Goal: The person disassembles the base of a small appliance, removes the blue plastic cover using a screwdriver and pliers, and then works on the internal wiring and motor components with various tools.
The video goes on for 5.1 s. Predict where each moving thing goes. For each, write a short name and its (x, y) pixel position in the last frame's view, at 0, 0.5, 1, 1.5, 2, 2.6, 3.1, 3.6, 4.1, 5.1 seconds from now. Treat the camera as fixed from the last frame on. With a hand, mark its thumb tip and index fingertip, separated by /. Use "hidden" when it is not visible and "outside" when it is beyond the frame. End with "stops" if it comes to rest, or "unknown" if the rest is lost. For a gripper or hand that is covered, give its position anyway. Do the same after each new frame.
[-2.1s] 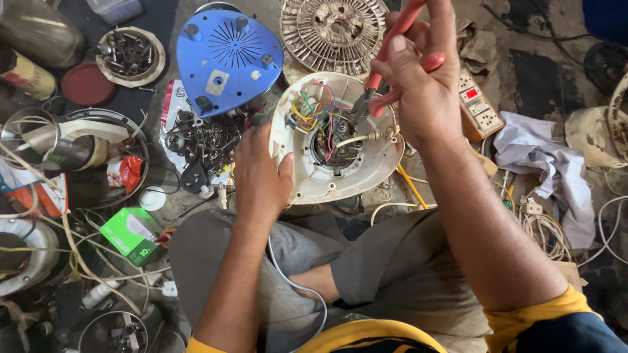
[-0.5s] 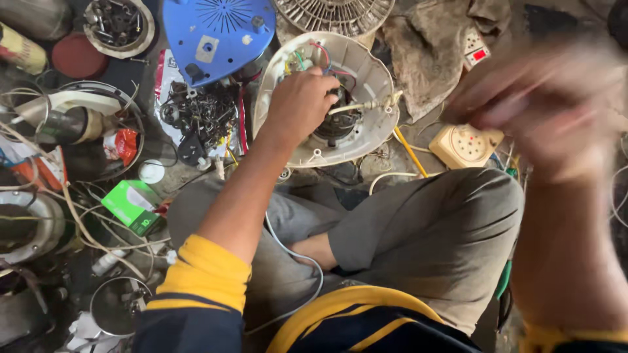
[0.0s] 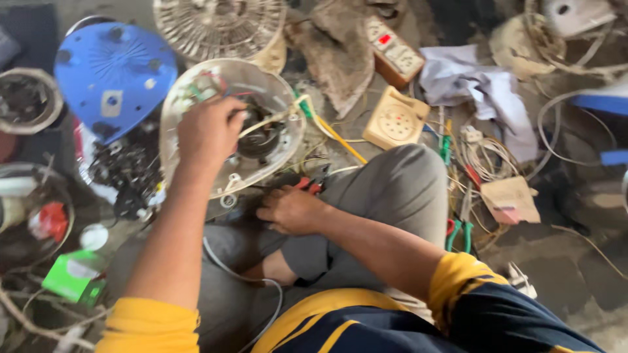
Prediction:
white mixer housing with motor: (234, 126) (226, 132) (225, 128) (229, 125) (223, 123) stops
red-handled pliers: (299, 186) (280, 190) (293, 181) stops
short green-handled screwdriver: (446, 140) (446, 140) (441, 143) (417, 17) (205, 63) (198, 65) (190, 66) (193, 64) (202, 70) (203, 75)
left hand: (244, 115)/(241, 108) (238, 118)/(232, 109) (244, 112)/(237, 104) (241, 112)/(233, 108) stops
right hand: (273, 231)/(263, 215) (310, 197)/(301, 180) (434, 167)/(450, 168) (451, 15)/outside (189, 58)/outside (178, 56)/(159, 1) (171, 67)/(144, 20) (176, 62)/(145, 24) (192, 65)/(168, 34) (197, 73)/(176, 44)

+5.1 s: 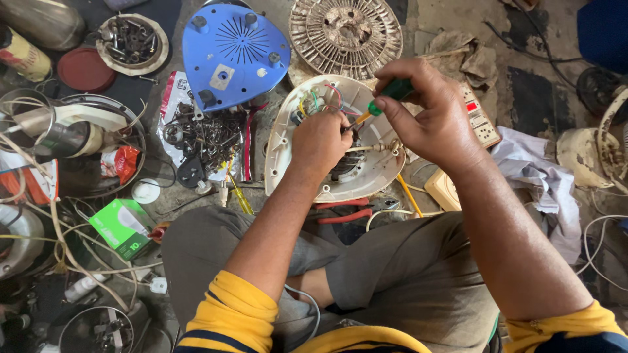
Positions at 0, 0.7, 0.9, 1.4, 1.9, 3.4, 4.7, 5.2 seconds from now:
red-handled pliers: (354, 210) (354, 210) (354, 210) (354, 210) (354, 204) (392, 86) (391, 90) (398, 111)
short green-handled screwdriver: (379, 104) (377, 101) (377, 101) (392, 108) (248, 116) (247, 135) (235, 132) (226, 139)
left hand: (352, 135)/(345, 127) (348, 133)/(350, 125) (355, 138)/(345, 129) (358, 134)/(352, 124) (258, 124)/(258, 117) (264, 150)/(271, 139) (265, 155)/(263, 139) (269, 157)/(258, 147)
right hand: (379, 102)/(382, 74) (378, 98)/(374, 83) (379, 100)/(374, 85) (382, 102)/(373, 86) (350, 245)/(336, 215) (442, 59)/outside (454, 46)/(428, 21) (468, 91)/(466, 64)

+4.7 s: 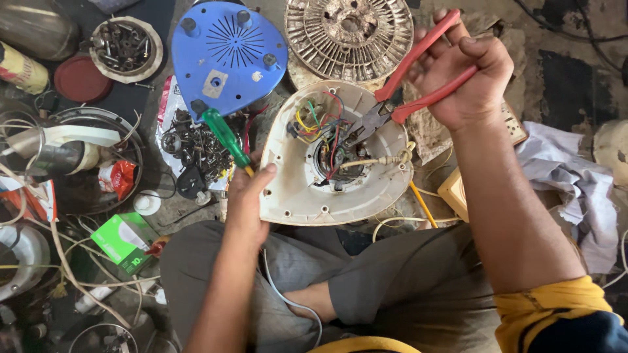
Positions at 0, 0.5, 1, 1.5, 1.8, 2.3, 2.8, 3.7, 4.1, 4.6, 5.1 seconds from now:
white mixer housing with motor: (336, 154) (337, 149) (337, 153) (337, 151) (339, 152) (348, 153) (336, 157) (353, 171) (334, 145) (378, 138) (381, 155)
red-handled pliers: (402, 93) (411, 117) (405, 101) (396, 86) (405, 95) (519, 111) (432, 177) (424, 207) (462, 196) stops
short green-handled screwdriver: (235, 152) (228, 159) (231, 154) (221, 154) (223, 156) (247, 158) (238, 158) (339, 339) stops
left hand: (270, 170)/(269, 151) (275, 170)/(264, 159) (276, 172)/(265, 158) (275, 171)/(260, 160) (277, 172)/(259, 161) (288, 174)/(273, 164) (272, 172)/(261, 163) (352, 272)/(354, 253) (355, 196)/(345, 197) (392, 207)/(379, 210) (394, 226)/(381, 226)
right hand: (473, 43)/(443, 15) (491, 94)/(488, 61) (485, 63)/(461, 20) (460, 34)/(435, 8) (467, 58)/(453, 32) (613, 96)/(604, 64) (400, 153)/(403, 137) (402, 153)/(401, 142) (364, 168)/(337, 172) (379, 161)/(355, 150) (374, 156)/(346, 153)

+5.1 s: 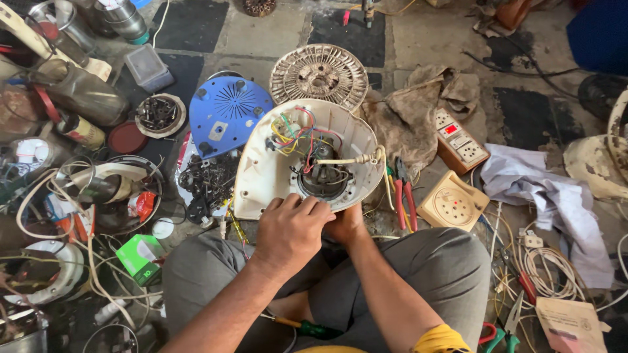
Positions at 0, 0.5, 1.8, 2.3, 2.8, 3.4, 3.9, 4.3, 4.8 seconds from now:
white mixer housing with motor: (310, 159) (312, 163) (307, 170) (312, 169) (309, 170) (309, 171) (304, 163) (297, 161) (282, 162)
red-handled pliers: (403, 191) (403, 191) (403, 191) (403, 191) (403, 191) (403, 191) (403, 191) (412, 197) (402, 176)
left hand: (333, 216)/(322, 216) (334, 219)/(324, 219) (326, 229)/(318, 230) (327, 231)/(319, 232) (321, 231)/(318, 231) (325, 230)/(316, 231) (314, 216)/(306, 215) (316, 213)/(305, 204) (338, 204)/(316, 202)
right hand: (346, 181)/(321, 180) (348, 183)/(327, 181) (351, 184)/(328, 176) (351, 188)/(329, 180) (349, 189)/(327, 183) (351, 185)/(327, 180) (352, 189)/(337, 188) (408, 194)/(415, 191) (405, 184)/(409, 193)

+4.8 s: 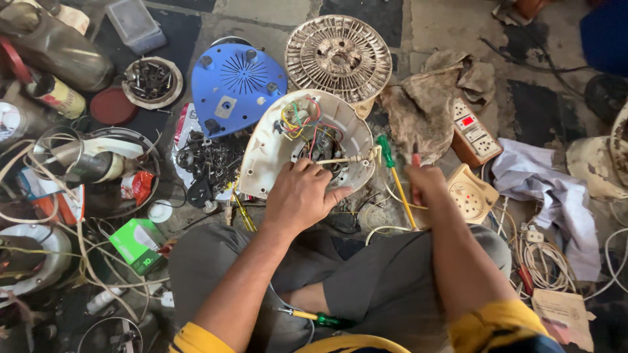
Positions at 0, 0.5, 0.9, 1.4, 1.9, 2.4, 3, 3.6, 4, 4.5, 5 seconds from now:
red-handled pliers: (416, 167) (349, 130) (328, 129) (332, 127) (329, 128) (344, 131) (332, 150) (373, 147) (380, 127) (356, 109) (348, 109)
short green-handled screwdriver: (317, 318) (317, 318) (317, 318) (317, 318) (317, 318) (317, 318) hidden hidden (315, 174) (305, 93) (305, 101)
left hand: (350, 191)/(324, 186) (357, 188)/(331, 181) (358, 198)/(332, 181) (351, 200)/(334, 189) (348, 201)/(334, 191) (333, 207)/(324, 203) (354, 329)/(351, 327) (338, 340)/(338, 331) (308, 208)/(308, 195) (313, 105)/(310, 80) (314, 113)/(313, 90)
right hand: (406, 172)/(408, 181) (429, 147)/(404, 123) (403, 150)/(393, 132) (413, 157)/(397, 135) (409, 156)/(394, 134) (421, 137)/(408, 133) (403, 139)/(383, 100) (406, 139)/(387, 100) (405, 143)/(391, 103) (408, 143)/(386, 102) (406, 144)/(384, 103)

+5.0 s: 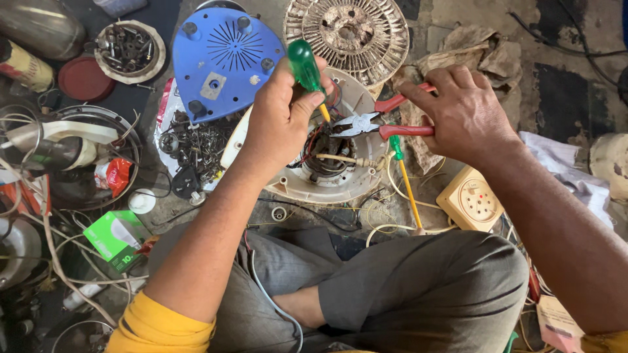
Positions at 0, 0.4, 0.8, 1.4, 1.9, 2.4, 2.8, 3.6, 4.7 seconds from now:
short green-handled screwdriver: (313, 86) (332, 97) (350, 95) (344, 90) (335, 84) (331, 87) (335, 91) stops
left hand: (320, 94)/(321, 66) (337, 106)/(344, 81) (353, 108)/(354, 73) (350, 103)/(341, 78) (342, 98)/(327, 63) (343, 96)/(330, 53) (343, 102)/(335, 62) (343, 104)/(340, 58) (341, 102)/(340, 52)

